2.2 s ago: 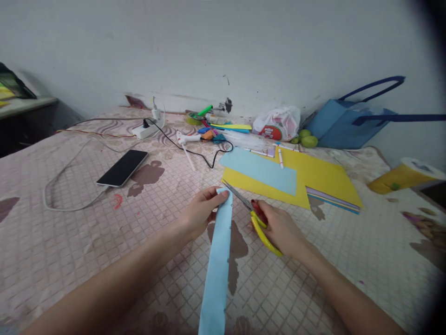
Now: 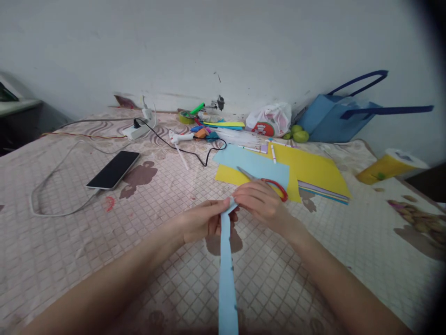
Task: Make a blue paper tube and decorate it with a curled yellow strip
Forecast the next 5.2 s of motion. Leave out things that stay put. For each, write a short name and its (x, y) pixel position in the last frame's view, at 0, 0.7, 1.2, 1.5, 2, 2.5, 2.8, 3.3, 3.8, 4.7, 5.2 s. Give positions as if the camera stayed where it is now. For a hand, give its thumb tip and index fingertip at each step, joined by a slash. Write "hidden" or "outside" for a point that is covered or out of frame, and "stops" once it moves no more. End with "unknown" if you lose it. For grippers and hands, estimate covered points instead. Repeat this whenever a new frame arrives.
light blue paper strip: (226, 262) (225, 260) (232, 259) (233, 260) (240, 262) (240, 262) (235, 262) (215, 256) (205, 248) (208, 247) (210, 248)
scissors with red and yellow handles: (261, 181) (261, 181) (261, 181) (261, 181) (261, 181) (261, 181) (258, 184) (264, 180) (244, 205) stops
left hand: (232, 202)/(236, 213) (234, 206)/(232, 193) (233, 206)/(232, 196) (236, 205)/(232, 199) (233, 203)/(228, 201) (234, 203)/(226, 202) (236, 206)/(228, 205) (225, 197)/(218, 197) (220, 192)/(216, 193) (220, 189)/(219, 189) (220, 189)/(219, 188)
right hand: (242, 203)/(234, 203) (241, 198)/(234, 198) (241, 198)/(233, 198) (240, 200)/(235, 201) (233, 202)/(230, 200) (251, 185)/(248, 185) (260, 191)/(269, 185) (265, 186)/(270, 186) (240, 213)/(246, 195) stops

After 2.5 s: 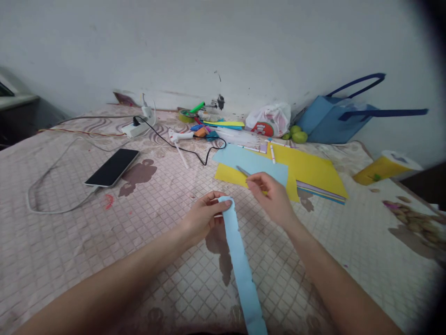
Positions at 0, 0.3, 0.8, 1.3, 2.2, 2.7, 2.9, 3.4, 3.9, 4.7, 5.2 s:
light blue paper strip: (239, 260) (234, 260) (215, 254) (205, 246) (208, 245) (210, 246) (211, 246) (212, 247) (191, 232) (195, 242) (178, 249)
scissors with red and yellow handles: (256, 181) (257, 184) (263, 179) (244, 204) (243, 202) (243, 202) (243, 203) (243, 202) (262, 171) stops
left hand: (234, 202)/(226, 201) (236, 205)/(228, 204) (225, 196)/(218, 196) (220, 191)/(216, 192) (220, 188)/(219, 188) (220, 188)/(219, 187) (220, 188)/(219, 188) (220, 189)/(218, 189) (200, 170)/(200, 169) (208, 180)/(211, 178) (217, 192)/(221, 188)
right hand: (251, 184)/(248, 184) (259, 190)/(268, 185) (264, 185)/(269, 186) (240, 212)/(246, 194) (239, 212)/(246, 195) (239, 212)/(246, 197) (240, 210)/(246, 198) (240, 207)/(247, 200) (263, 178)/(268, 168) (226, 179)/(223, 180) (231, 192)/(227, 191)

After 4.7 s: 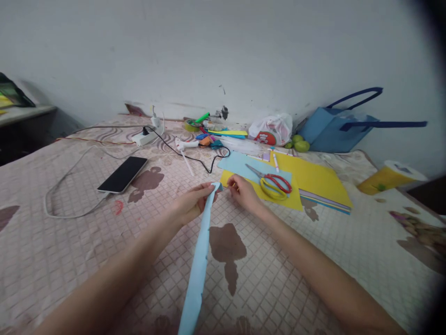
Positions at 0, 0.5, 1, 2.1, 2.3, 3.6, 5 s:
light blue paper strip: (201, 249) (186, 256) (205, 182) (208, 185) (215, 187) (223, 192) (243, 203)
left hand: (214, 188)/(217, 186) (223, 200)/(226, 196) (227, 196)/(224, 194) (229, 202)/(225, 195) (231, 209)/(227, 198) (235, 209)/(231, 203) (245, 226)/(237, 230)
right hand: (231, 187)/(228, 187) (236, 200)/(233, 199) (238, 217)/(238, 221) (234, 220)/(231, 217) (229, 226)/(229, 221) (228, 228)/(229, 231) (241, 209)/(242, 212)

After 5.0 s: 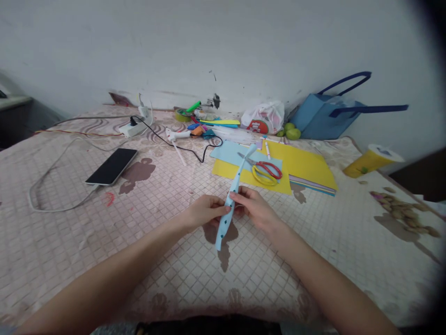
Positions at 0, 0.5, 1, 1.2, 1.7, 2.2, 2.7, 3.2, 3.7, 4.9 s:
light blue paper strip: (233, 188) (237, 187) (243, 184) (244, 184) (242, 185) (236, 187) (234, 199) (235, 203) (227, 210) (213, 221)
left hand: (234, 209)/(228, 214) (236, 221)/(233, 222) (236, 234)/(237, 228) (236, 236)/(237, 229) (237, 222)/(237, 227) (236, 213)/(237, 218) (239, 218)/(234, 218) (237, 211)/(233, 217) (235, 217)/(231, 217) (231, 212)/(231, 209)
right hand: (231, 194)/(232, 197) (233, 190)/(235, 195) (240, 184)/(242, 189) (242, 183)/(243, 189) (241, 184)/(242, 190) (233, 193)/(234, 196) (233, 191)/(234, 197) (239, 184)/(235, 189) (245, 180)/(241, 184) (260, 180)/(257, 179)

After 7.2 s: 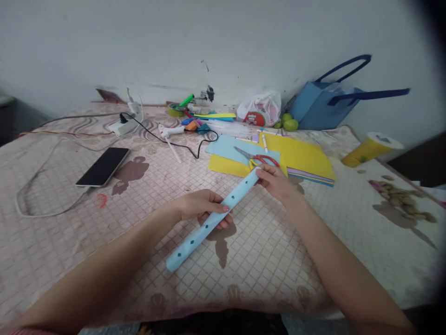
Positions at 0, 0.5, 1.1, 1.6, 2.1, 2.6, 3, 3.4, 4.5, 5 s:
light blue paper strip: (218, 215) (222, 209) (227, 201) (229, 198) (243, 191) (245, 190) (225, 213) (218, 228) (202, 253) (194, 259)
left hand: (231, 212)/(233, 216) (224, 218)/(226, 221) (222, 208)/(226, 216) (221, 206)/(224, 216) (212, 223)/(217, 222) (211, 227)/(220, 224) (226, 213)/(231, 221) (230, 212)/(233, 220) (228, 194)/(236, 206) (232, 206)/(233, 210)
right hand: (257, 171)/(258, 175) (259, 169)/(260, 173) (268, 165)/(268, 168) (271, 164)/(273, 168) (283, 160)/(285, 165) (283, 160)/(285, 164) (261, 168)/(263, 173) (252, 173)/(255, 179) (234, 187)/(234, 195) (230, 196)/(223, 195)

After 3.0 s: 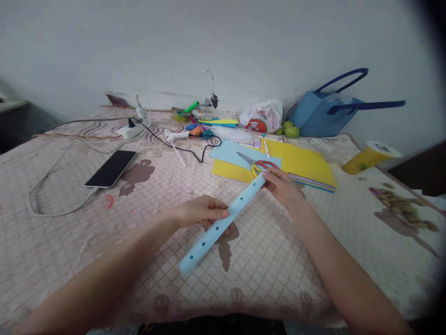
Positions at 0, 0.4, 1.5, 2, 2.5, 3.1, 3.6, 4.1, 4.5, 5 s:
light blue paper strip: (229, 216) (221, 231) (206, 255) (198, 261) (202, 257) (215, 232) (221, 222) (237, 197) (237, 193) (247, 188)
left hand: (230, 216)/(234, 224) (234, 215)/(237, 224) (232, 197)/(239, 210) (236, 209)/(236, 214) (234, 209)/(237, 218) (235, 216)/(236, 218) (237, 221)/(236, 221) (234, 212)/(235, 218) (233, 212)/(234, 216) (232, 207)/(237, 216)
right hand: (263, 173)/(265, 178) (254, 178)/(257, 184) (237, 191)/(237, 199) (233, 199)/(226, 199) (235, 195)/(236, 199) (245, 185)/(246, 179) (241, 183)/(245, 186) (257, 173)/(257, 176) (239, 188)/(242, 190) (249, 179)/(252, 182)

